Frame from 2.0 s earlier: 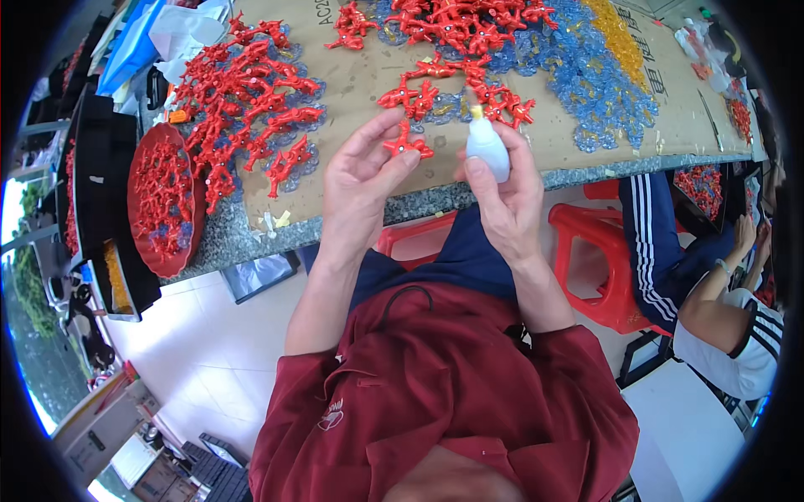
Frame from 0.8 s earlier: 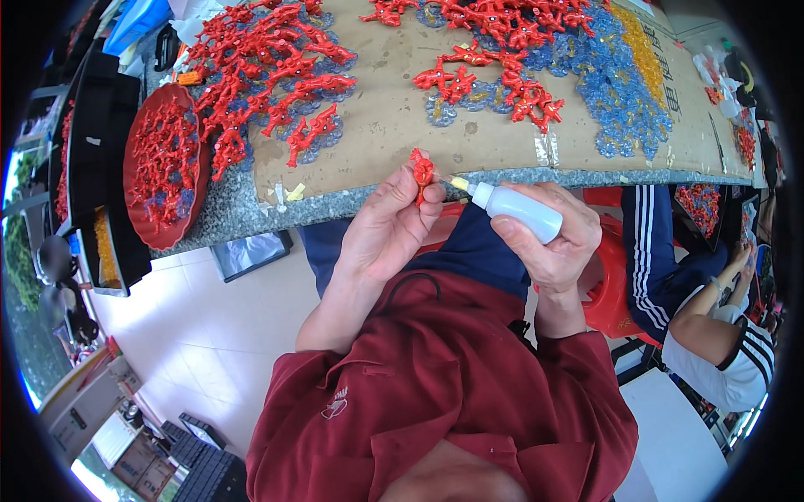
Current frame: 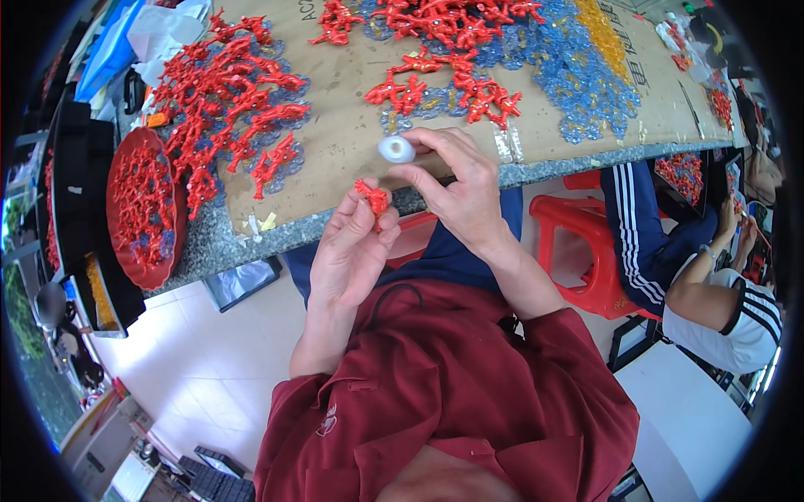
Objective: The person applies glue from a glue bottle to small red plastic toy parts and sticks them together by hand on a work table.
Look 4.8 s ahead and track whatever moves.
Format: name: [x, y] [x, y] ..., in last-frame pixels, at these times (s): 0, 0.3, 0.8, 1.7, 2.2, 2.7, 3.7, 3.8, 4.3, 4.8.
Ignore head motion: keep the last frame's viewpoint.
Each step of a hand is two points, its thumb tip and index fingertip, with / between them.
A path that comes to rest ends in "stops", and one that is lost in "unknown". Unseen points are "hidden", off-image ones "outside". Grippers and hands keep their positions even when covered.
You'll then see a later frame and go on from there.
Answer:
red plastic toy figure: [373, 198] [384, 196] [406, 192] [418, 208] [417, 214] [412, 234] [397, 243] [358, 246] [225, 176] [246, 197]
translucent blue plastic toy base: [457, 103] [461, 108] [467, 118] [443, 227] [441, 229] [430, 251] [418, 254] [388, 247] [251, 180] [259, 190]
left hand: [359, 203]/[372, 180] [366, 201]/[381, 180] [389, 196]/[405, 173] [411, 217]/[410, 187] [415, 223]/[410, 197] [408, 248]/[400, 226] [390, 248]/[391, 237] [360, 250]/[357, 237] [231, 181]/[215, 172] [228, 184]/[207, 165]
right hand: [406, 170]/[413, 136] [456, 116]/[464, 92] [467, 122]/[481, 101] [452, 230]/[448, 205] [442, 226]/[444, 203] [438, 254]/[439, 235] [417, 257]/[417, 232] [417, 246]/[414, 217] [437, 204]/[435, 180] [439, 190]/[439, 168]

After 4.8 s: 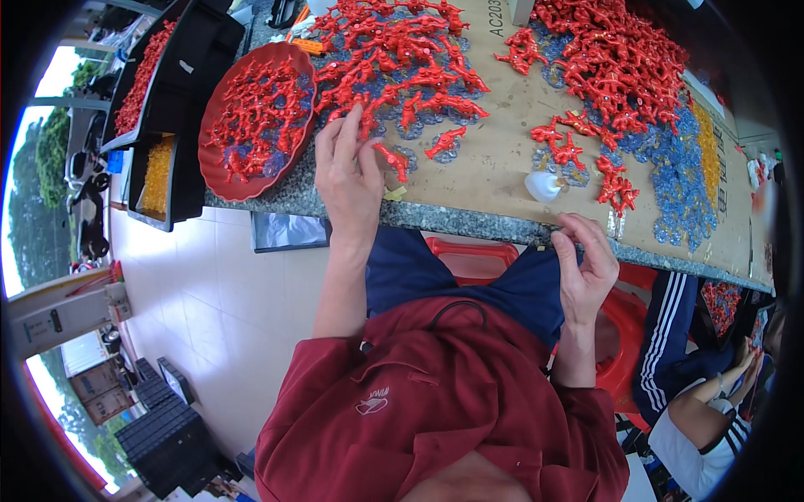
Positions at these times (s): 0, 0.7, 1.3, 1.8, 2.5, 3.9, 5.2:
white glue bottle with yellow nozzle: [543, 186] [590, 213] [604, 217] [572, 218] [584, 277] [557, 200] [549, 194]
red plastic toy figure: [548, 133] [548, 133] [556, 131] [526, 217] [495, 218] [495, 219] [530, 253]
translucent blue plastic toy base: [575, 174] [575, 174] [575, 174] [575, 174] [575, 174] [575, 174] [553, 256]
left hand: [369, 138]/[360, 111] [543, 168]/[545, 132] [541, 143]/[544, 114] [520, 230]/[523, 212] [479, 213]/[499, 204] [481, 214]/[499, 206] [518, 248]/[533, 236]
right hand: [555, 235]/[564, 217] [566, 213]/[588, 194] [579, 219]/[597, 201] [543, 229]/[552, 196] [551, 282]/[577, 250] [547, 215]/[564, 192] [556, 272]/[555, 233]

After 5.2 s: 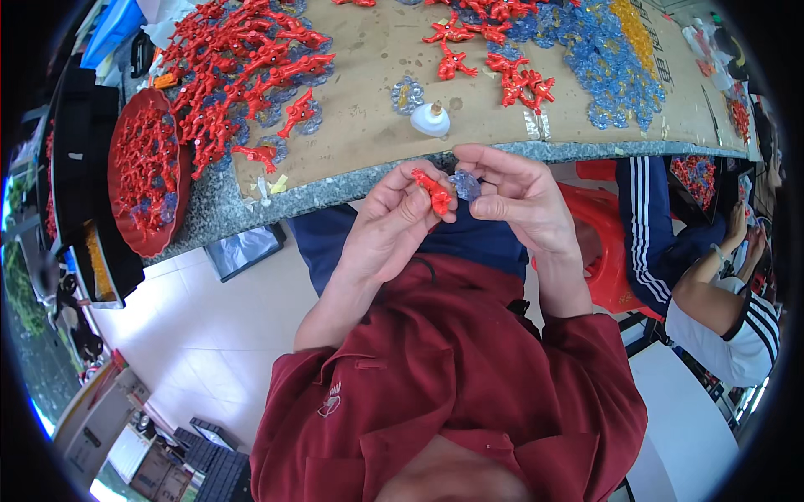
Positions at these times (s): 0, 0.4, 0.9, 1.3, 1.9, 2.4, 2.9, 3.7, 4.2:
white glue bottle with yellow nozzle: [431, 119] [431, 119] [431, 119] [431, 119] [431, 119] [431, 119] [431, 119] [543, 141] [499, 192]
red plastic toy figure: [433, 192] [433, 194] [436, 199] [436, 201] [435, 224] [424, 228] [238, 168] stops
red plastic toy figure: [452, 63] [452, 63] [452, 63] [452, 63] [452, 63] [452, 63] [452, 63] [464, 69] [380, 180]
translucent blue plastic toy base: [465, 186] [470, 205] [463, 214] [457, 217] [453, 244] [443, 247] [356, 213] [242, 172] [242, 172]
left hand: [418, 192]/[435, 171] [423, 199]/[422, 179] [427, 201]/[426, 183] [430, 204]/[427, 184] [432, 234]/[424, 221] [426, 237]/[423, 219] [247, 175]/[224, 161] [468, 89]/[460, 56] [365, 187]/[387, 173]
right hand: [477, 201]/[461, 158] [472, 217]/[469, 178] [467, 218]/[461, 192] [460, 222]/[463, 197] [451, 248]/[463, 224] [440, 255]/[449, 227] [457, 171]/[467, 133] [510, 151]/[533, 121] [473, 207]/[494, 162]

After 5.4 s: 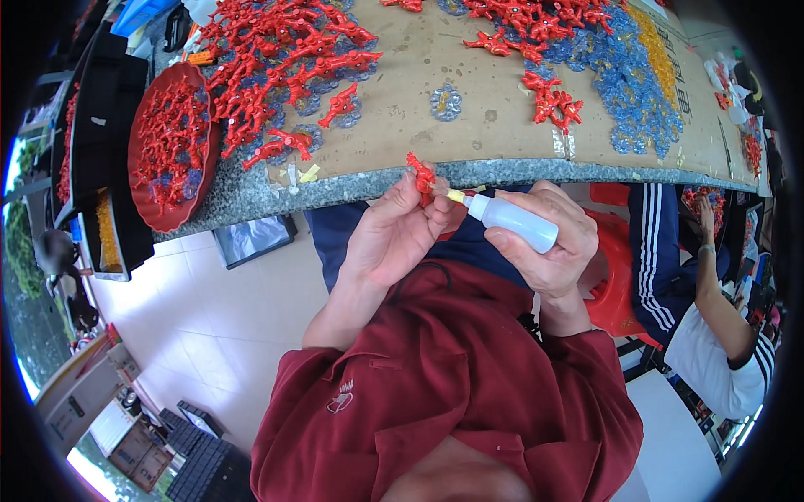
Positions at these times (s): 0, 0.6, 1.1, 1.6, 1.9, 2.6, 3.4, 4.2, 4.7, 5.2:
white glue bottle with yellow nozzle: [514, 221] [507, 134] [419, 61] [419, 61] [419, 61] [419, 61] [419, 61] [419, 61] [419, 61] [520, 92]
red plastic toy figure: [422, 178] [407, 183] [400, 184] [425, 161] [441, 192] [452, 199] [456, 208] [445, 219] [344, 144] [344, 144]
translucent blue plastic toy base: [446, 103] [446, 103] [446, 103] [454, 151] [476, 190] [479, 211] [481, 220] [468, 230] [406, 186] [347, 148]
left hand: [401, 176]/[427, 174] [392, 180]/[408, 170] [384, 181]/[400, 171] [403, 159]/[425, 146] [419, 183]/[449, 173] [448, 206]/[446, 187] [452, 216]/[445, 205] [441, 217]/[443, 212] [350, 156]/[335, 131] [440, 150]/[438, 124]
right hand: [486, 231]/[502, 194] [485, 146]/[494, 110] [464, 87]/[464, 55] [461, 173]/[456, 140] [465, 220]/[471, 170] [483, 217]/[490, 190] [474, 232]/[483, 200] [458, 238]/[466, 211] [451, 126]/[463, 87] [497, 100]/[514, 72]

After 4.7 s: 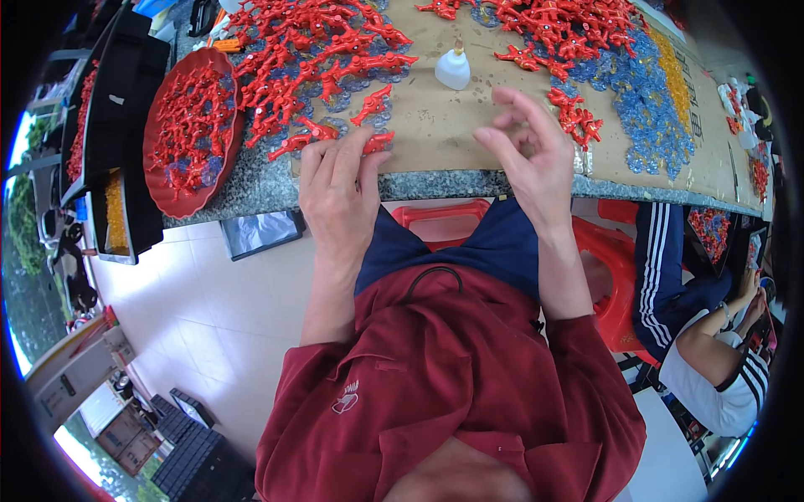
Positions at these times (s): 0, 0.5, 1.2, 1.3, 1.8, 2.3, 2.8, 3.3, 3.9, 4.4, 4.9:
white glue bottle with yellow nozzle: [454, 69] [552, 108] [574, 159] [556, 165] [543, 196] [553, 232] [561, 235] [564, 185] [544, 189] [546, 246] [566, 228]
red plastic toy figure: hidden hidden [521, 137] [513, 165] [473, 193] [466, 185] [469, 185] [470, 191] [456, 199] [451, 193] [450, 194]
translucent blue plastic toy base: [434, 189] [379, 147] stops
left hand: [379, 155]/[368, 128] [470, 157]/[472, 132] [502, 149]/[504, 130] [497, 181]/[501, 163] [457, 200]/[468, 175] [446, 185]/[466, 177] [451, 186]/[470, 171] [453, 191]/[474, 172] [439, 201]/[458, 178] [436, 196]/[448, 175] [435, 196]/[447, 177]
right hand: [482, 134]/[495, 98] [528, 114]/[546, 88] [550, 161]/[566, 137] [531, 167]/[545, 142] [523, 209]/[538, 177] [523, 239]/[546, 200] [531, 242]/[551, 201] [539, 197]/[555, 162] [518, 202]/[538, 164] [518, 258]/[535, 220] [533, 248]/[547, 209]

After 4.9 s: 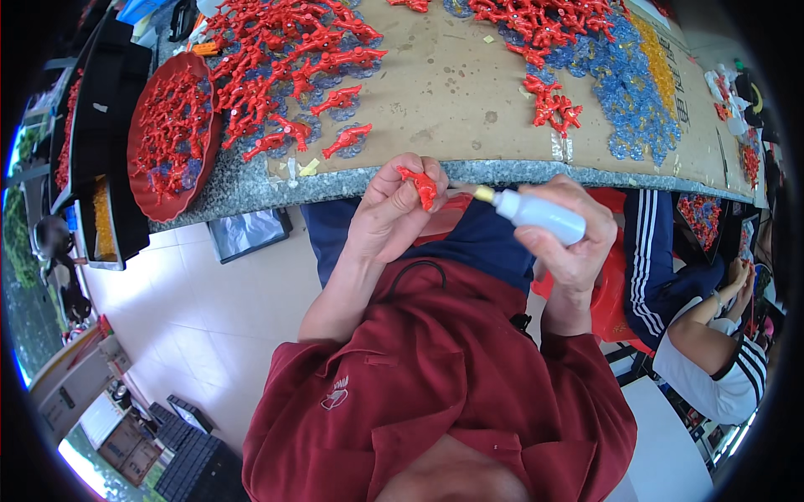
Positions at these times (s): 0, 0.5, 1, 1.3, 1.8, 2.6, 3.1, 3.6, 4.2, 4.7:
white glue bottle with yellow nozzle: [541, 216] [450, 108] stops
red plastic toy figure: [422, 187] [423, 187] [471, 195] [491, 196] [495, 198] [499, 208] [498, 207] [498, 209] [487, 218] [476, 221]
translucent blue plastic toy base: [624, 146] [624, 146] [622, 145] [589, 150] [534, 216] [527, 221] [530, 223] [522, 225] [508, 239] [500, 234]
left hand: [406, 190]/[418, 170] [406, 193]/[419, 172] [456, 195]/[471, 183] [478, 193]/[493, 180] [484, 200]/[497, 183] [490, 209]/[494, 195] [488, 207]/[489, 195] [490, 212]/[492, 199] [485, 229]/[479, 208] [479, 225]/[479, 213]
right hand: [509, 238]/[522, 198] [450, 125]/[463, 94] [620, 151]/[628, 145] [584, 163]/[596, 158] [525, 222]/[530, 194] [517, 228]/[528, 209] [524, 226]/[531, 209] [512, 230]/[527, 214] [500, 246]/[517, 227] [488, 240]/[504, 220]

